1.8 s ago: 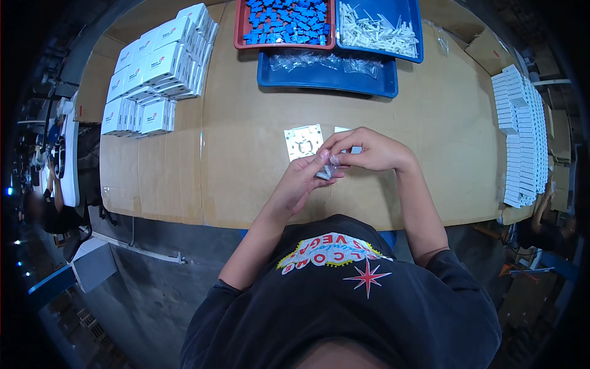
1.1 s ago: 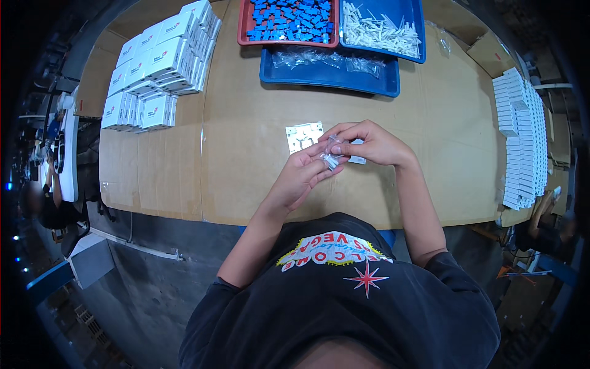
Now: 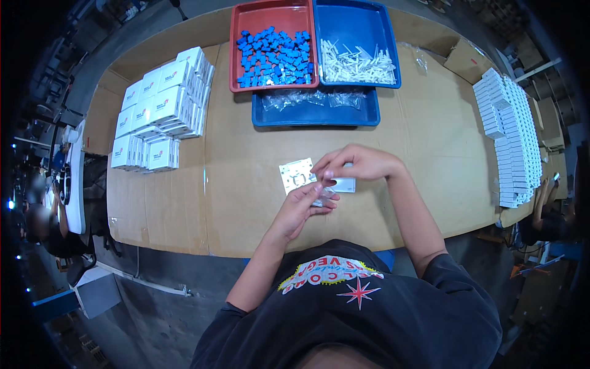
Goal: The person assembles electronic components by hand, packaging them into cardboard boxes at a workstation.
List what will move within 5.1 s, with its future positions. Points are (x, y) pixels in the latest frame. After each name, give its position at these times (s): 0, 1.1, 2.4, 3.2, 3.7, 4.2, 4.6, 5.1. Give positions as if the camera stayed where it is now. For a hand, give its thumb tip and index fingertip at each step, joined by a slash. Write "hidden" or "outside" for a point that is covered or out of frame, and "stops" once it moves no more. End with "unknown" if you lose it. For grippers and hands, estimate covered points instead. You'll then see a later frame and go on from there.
small clear plastic bag of hardware: (321, 197) (311, 196) (310, 189) (309, 180) (309, 180) (308, 182) (312, 182) (312, 184)
left hand: (317, 186)/(331, 186) (302, 181)/(322, 181) (298, 174)/(317, 177) (304, 176)/(304, 171) (296, 174)/(299, 170) (296, 175)/(299, 173) (303, 177)/(303, 173) (303, 178)/(305, 173)
right hand: (328, 175)/(321, 178) (375, 41)/(372, 39) (320, 181)/(319, 179) (314, 177)/(312, 162) (314, 171)/(312, 168) stops

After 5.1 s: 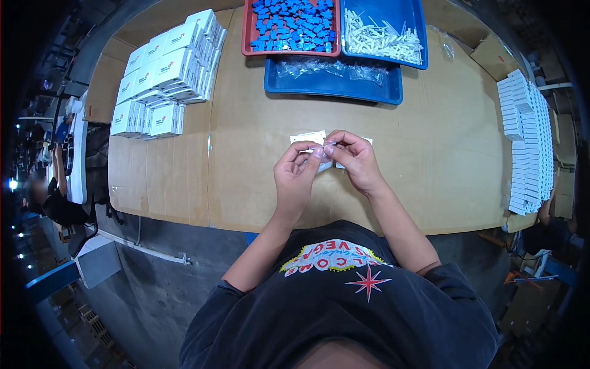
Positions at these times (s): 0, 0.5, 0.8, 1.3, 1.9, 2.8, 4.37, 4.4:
small clear plastic bag of hardware: (324, 160) (322, 156) (324, 153) (339, 157) (347, 164) (327, 160) (314, 155) (314, 155)
left hand: (316, 152)/(318, 147) (311, 148)/(317, 145) (309, 146)/(319, 144) (319, 151)/(333, 148) (326, 159)/(333, 151) (317, 164)/(318, 154) (307, 165)/(307, 151) (307, 164)/(306, 150)
right hand: (328, 149)/(326, 147) (333, 146)/(331, 144) (338, 144)/(333, 144) (350, 153)/(345, 148) (360, 156)/(353, 155) (326, 165)/(322, 148) (327, 153)/(323, 142) (327, 154)/(322, 143)

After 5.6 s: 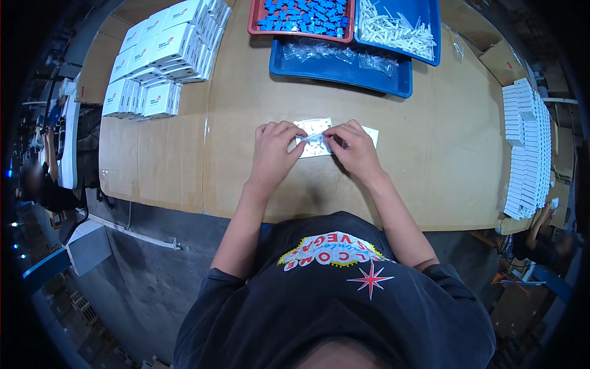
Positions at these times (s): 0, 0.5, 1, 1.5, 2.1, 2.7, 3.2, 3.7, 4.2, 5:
small blue plastic connector: hidden hidden hidden hidden hidden outside outside (356, 54) (330, 78) (302, 129)
left hand: (304, 144)/(302, 136) (304, 145)/(304, 140) (310, 158)/(305, 145) (311, 158)/(302, 134) (314, 161)/(297, 125) (315, 160)/(299, 127) (313, 160)/(297, 128) (314, 159)/(299, 126) (314, 157)/(296, 122) (316, 160)/(295, 121)
right hand: (329, 140)/(328, 134) (329, 143)/(330, 138) (329, 144)/(331, 139) (339, 127)/(336, 122) outside outside (401, 14)/(408, 4) (374, 60)/(366, 44) (334, 92)/(331, 72) (309, 135)/(305, 124)

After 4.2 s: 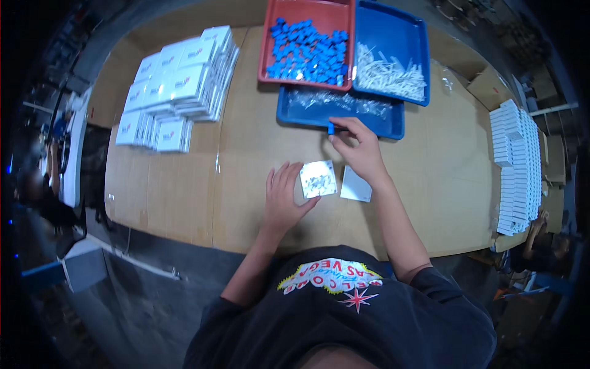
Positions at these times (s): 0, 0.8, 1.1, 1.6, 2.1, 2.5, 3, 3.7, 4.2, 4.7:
small clear plastic bag of hardware: (319, 183) (319, 183) (319, 183) (319, 183) (313, 181) (298, 186) (306, 191) (326, 197) (325, 198) (321, 200)
white square plastic box base: (318, 179) (312, 183) (311, 182) (317, 177) (313, 178) (299, 188) (305, 193) (327, 198) stops
white square box lid with logo: (357, 184) (357, 184) (357, 184) (355, 184) (356, 186) (353, 182) (389, 153) (340, 178) (331, 185) (325, 192)
small blue plastic connector: (331, 128) (306, 173) (305, 169) (309, 164) (306, 163) (309, 188) (321, 203) (342, 206) stops
left hand: (316, 198)/(300, 166) (317, 201)/(299, 166) (315, 199)/(300, 166) (320, 201)/(297, 167) (320, 200)/(297, 169) (287, 184)/(283, 167) (279, 179)/(316, 173) (301, 180)/(337, 180) stops
right hand: (334, 141)/(332, 123) (312, 179)/(308, 169) (309, 187)/(307, 172) (356, 194)/(355, 174) (368, 191)/(365, 186) (352, 194)/(358, 169) (413, 149)/(388, 127) (341, 172)/(325, 160) (329, 184)/(317, 173) (322, 190)/(310, 183)

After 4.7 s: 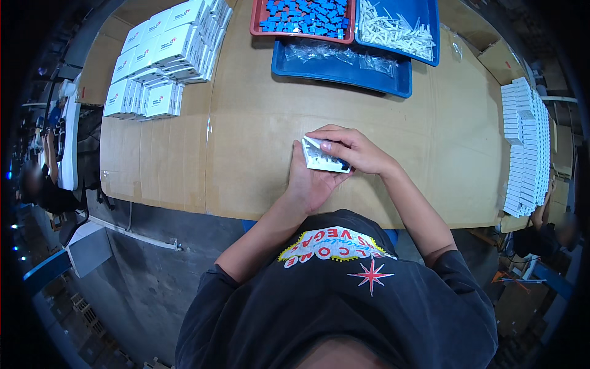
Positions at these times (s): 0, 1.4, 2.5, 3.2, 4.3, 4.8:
white square plastic box base: (324, 158) (325, 163) (330, 150) (321, 139) (336, 150) (335, 150)
white square box lid with logo: (324, 148) (325, 152) (330, 147) (322, 137) (339, 159) (338, 158)
left hand: (296, 139)/(334, 135) (301, 142)/(333, 140) (324, 138)/(331, 125) (311, 138)/(314, 122) (332, 168)/(328, 142) (331, 166)/(328, 141)
right hand: (322, 146)/(309, 139) (320, 149)/(310, 147) (349, 129)/(338, 115) (338, 147)/(337, 125) (344, 169)/(346, 142) (343, 165)/(345, 144)

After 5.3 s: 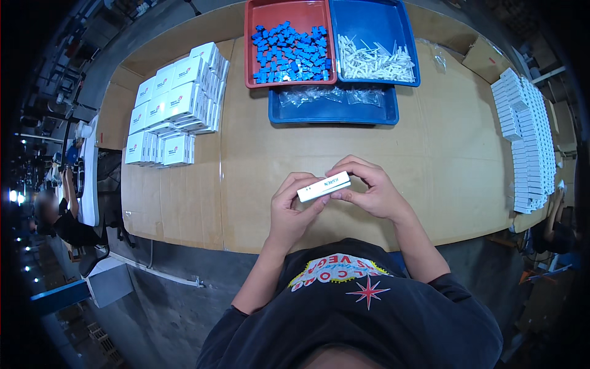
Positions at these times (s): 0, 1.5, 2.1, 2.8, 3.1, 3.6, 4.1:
white square plastic box base: (324, 185) (320, 173) (324, 180) (322, 176) (321, 178) (331, 164) (332, 171)
white square box lid with logo: (325, 192) (322, 183) (323, 184) (320, 181) (323, 185) (330, 165) (332, 172)
left hand: (326, 199)/(319, 180) (320, 192)/(316, 175) (311, 193)/(306, 174) (323, 190)/(315, 173) (321, 187)/(315, 169) (322, 176)/(316, 160) (318, 177)/(318, 167)
right hand: (335, 196)/(332, 172) (332, 189)/(333, 169) (342, 190)/(337, 177) (328, 192)/(329, 172) (336, 184)/(333, 167) (340, 171)/(343, 156) (338, 176)/(341, 164)

